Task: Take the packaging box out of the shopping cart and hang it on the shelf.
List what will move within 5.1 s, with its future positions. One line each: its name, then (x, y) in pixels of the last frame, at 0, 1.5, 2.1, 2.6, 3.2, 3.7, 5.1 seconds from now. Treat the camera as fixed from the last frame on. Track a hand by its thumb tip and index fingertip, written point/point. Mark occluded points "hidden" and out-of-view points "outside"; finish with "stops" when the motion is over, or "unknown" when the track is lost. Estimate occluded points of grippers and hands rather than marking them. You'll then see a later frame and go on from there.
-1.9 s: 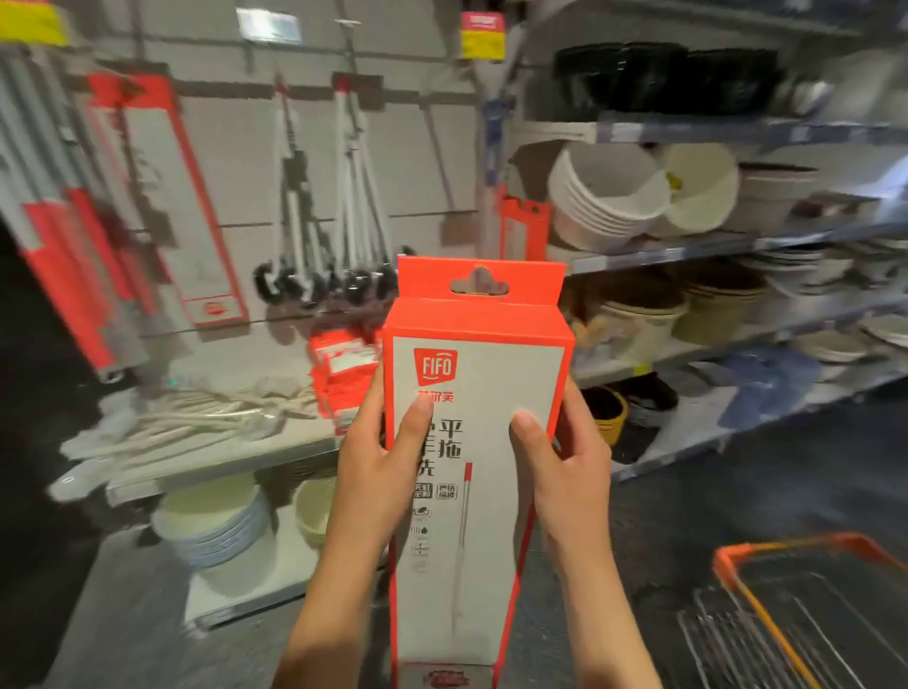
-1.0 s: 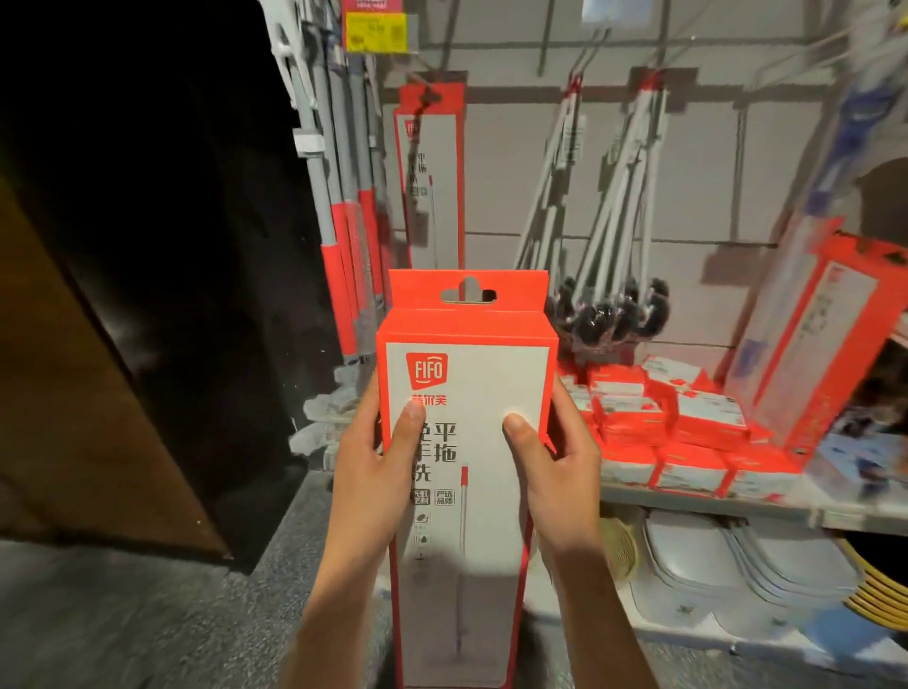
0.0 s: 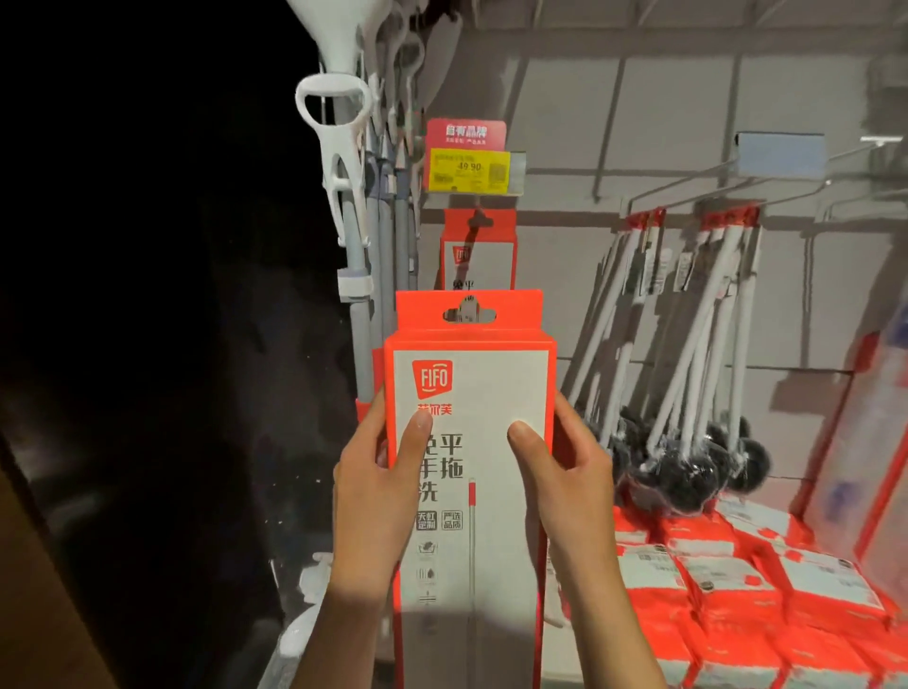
red and white FIFO mop box: (471, 526) (477, 401) (481, 406) (481, 392) (483, 381) (475, 364) (480, 370)
left hand: (428, 417)/(417, 387) (443, 278)/(430, 263) (433, 280)/(425, 263) (437, 273)/(432, 262) (444, 259)/(446, 269) (449, 254)/(449, 256) (469, 345)/(451, 307)
right hand: (513, 430)/(530, 380) (512, 287)/(533, 254) (518, 294)/(535, 255) (510, 285)/(525, 256) (508, 269)/(516, 244) (499, 270)/(511, 249) (516, 345)/(528, 320)

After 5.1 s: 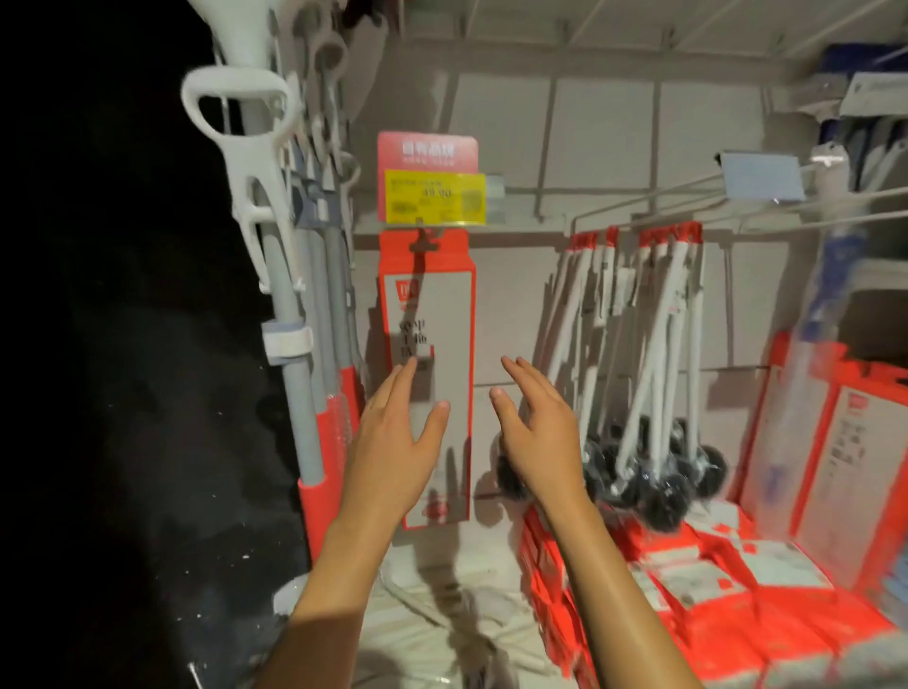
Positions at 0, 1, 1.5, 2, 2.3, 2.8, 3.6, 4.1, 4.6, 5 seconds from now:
left hand: (442, 398)/(411, 351) outside unknown

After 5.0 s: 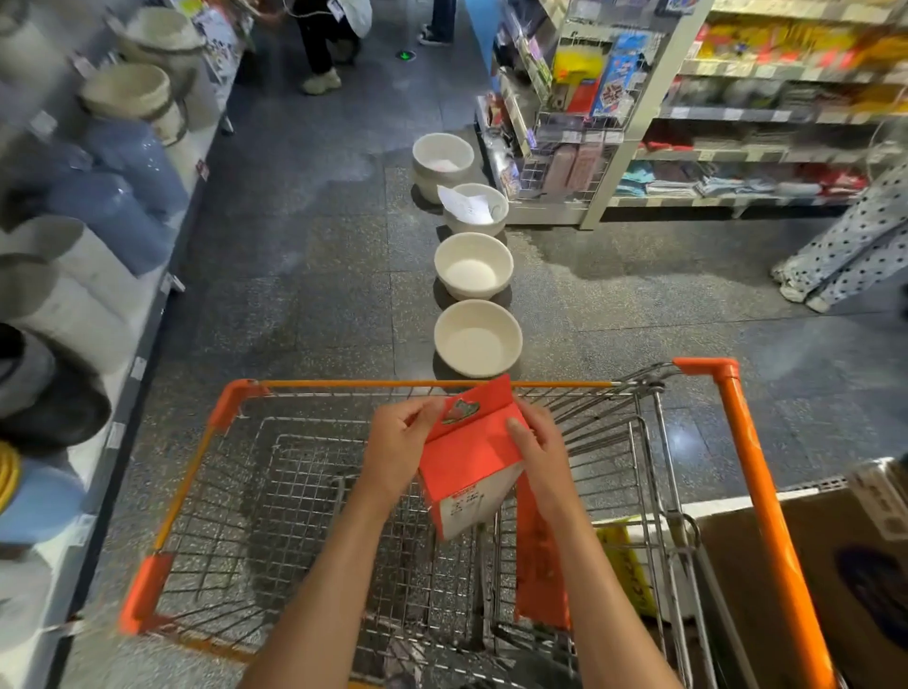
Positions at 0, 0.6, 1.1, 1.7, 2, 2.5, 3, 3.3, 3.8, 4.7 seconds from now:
red and white FIFO mop box: (471, 463) (475, 476) (479, 483) (454, 459) (429, 473) (274, 610) outside hidden hidden hidden
left hand: (444, 396)/(464, 399) (470, 482)/(427, 414) (471, 503)/(430, 424) (406, 496)/(372, 390) outside/(199, 595) unknown
right hand: (503, 415)/(500, 394) (502, 448)/(520, 418) (505, 504)/(537, 434) (499, 486)/(551, 398) (532, 654)/(606, 469) unknown

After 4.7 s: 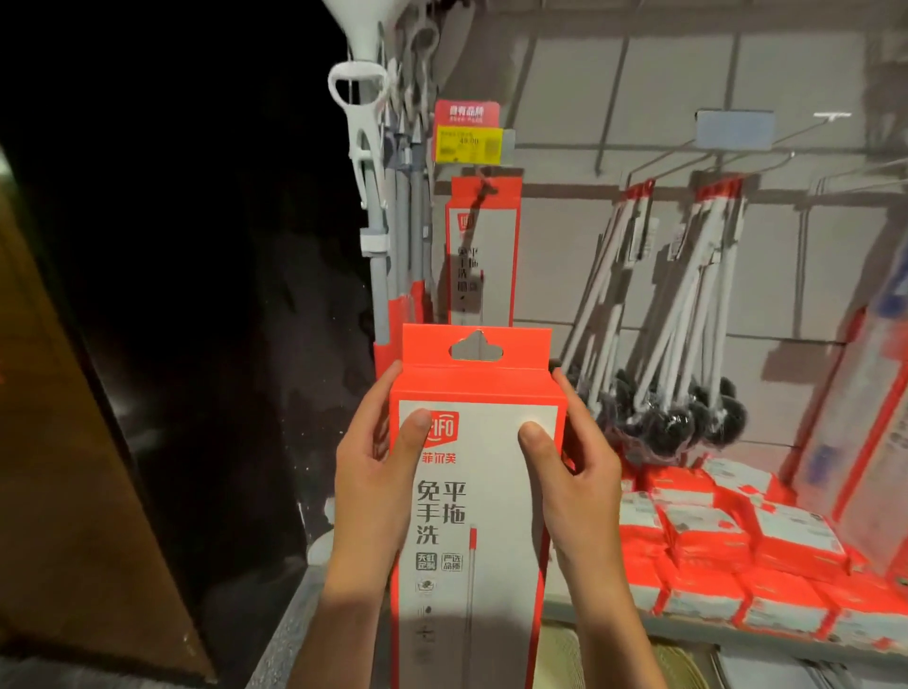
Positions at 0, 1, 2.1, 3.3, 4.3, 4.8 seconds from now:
red and white FIFO mop box: (471, 540) (451, 333) (468, 299) (472, 307) stops
left hand: (433, 411)/(402, 360) (426, 220)/(422, 201) (438, 197)/(425, 171) (447, 206)/(443, 189) (455, 207)/(454, 198) (449, 232)/(451, 209)
right hand: (525, 427)/(548, 370) (491, 236)/(507, 205) (507, 215)/(528, 180) (507, 215)/(519, 188) (507, 217)/(520, 193) (501, 243)/(520, 218)

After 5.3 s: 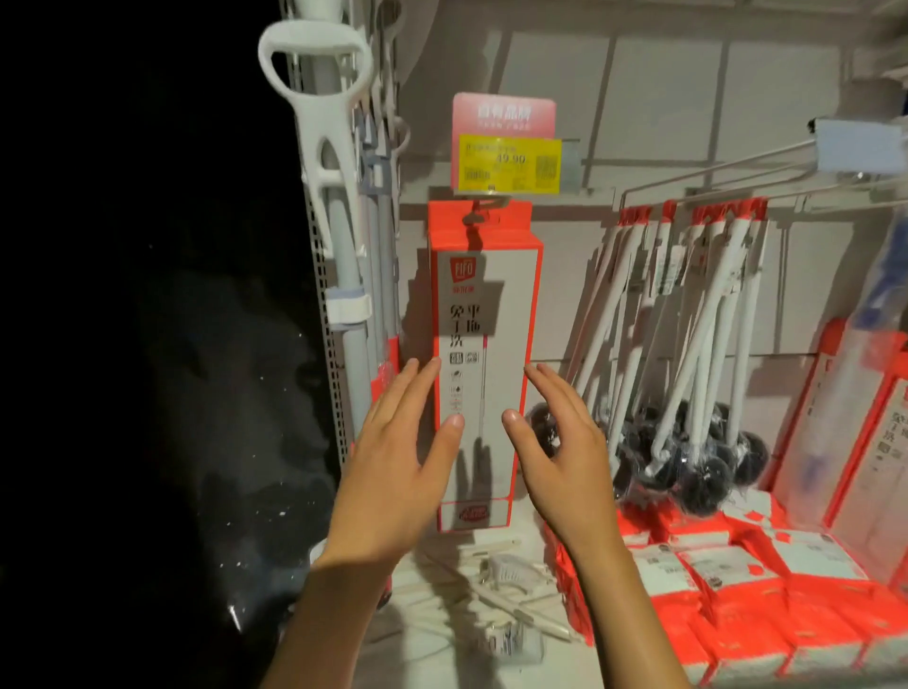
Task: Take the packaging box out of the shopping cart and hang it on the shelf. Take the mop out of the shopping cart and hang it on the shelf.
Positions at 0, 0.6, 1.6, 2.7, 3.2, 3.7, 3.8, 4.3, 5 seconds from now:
left hand: (456, 414)/(432, 347) outside unknown
right hand: (509, 411)/(522, 362) outside/(512, 607) unknown

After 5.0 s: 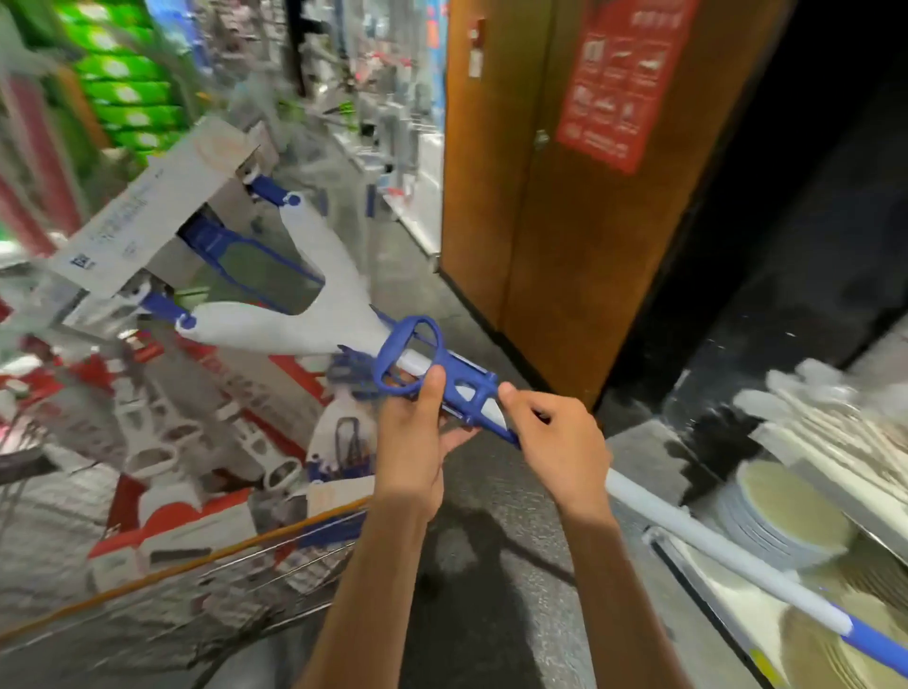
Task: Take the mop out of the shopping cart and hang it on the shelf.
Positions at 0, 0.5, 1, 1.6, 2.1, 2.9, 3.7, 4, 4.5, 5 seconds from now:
blue and white sponge mop: (451, 381) outside hidden hidden hidden hidden hidden hidden hidden hidden
left hand: (437, 369)/(441, 355) outside unknown
right hand: (504, 381)/(497, 422) outside unknown

